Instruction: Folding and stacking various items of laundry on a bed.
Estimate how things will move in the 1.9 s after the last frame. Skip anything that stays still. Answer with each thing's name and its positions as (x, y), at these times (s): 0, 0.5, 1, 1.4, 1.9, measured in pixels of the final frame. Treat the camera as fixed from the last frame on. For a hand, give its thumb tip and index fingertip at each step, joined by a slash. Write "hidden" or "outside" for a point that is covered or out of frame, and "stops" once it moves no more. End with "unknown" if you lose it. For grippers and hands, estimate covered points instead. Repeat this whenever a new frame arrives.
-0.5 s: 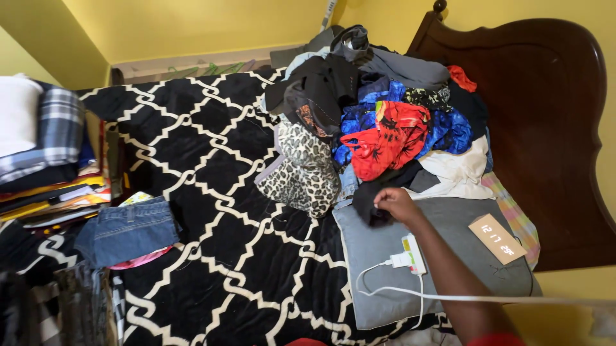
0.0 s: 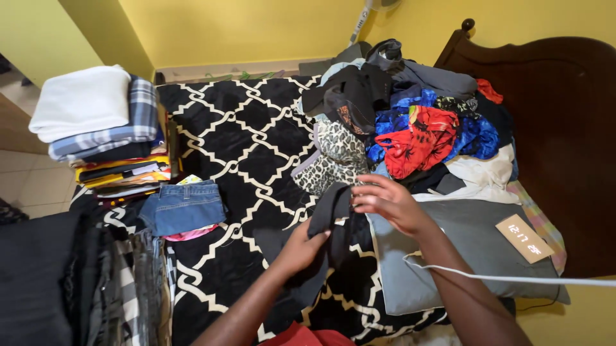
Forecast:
black garment: (318, 240) (281, 267) (283, 281) (285, 293) (278, 271)
left hand: (327, 231)/(331, 219) (281, 256)/(286, 253) (273, 274)/(270, 265) (236, 299)/(248, 279) (251, 269)/(254, 263)
right hand: (369, 199)/(360, 182) (387, 300)/(383, 299) (287, 261)/(281, 255) (311, 269)/(297, 252) (303, 239)/(303, 235)

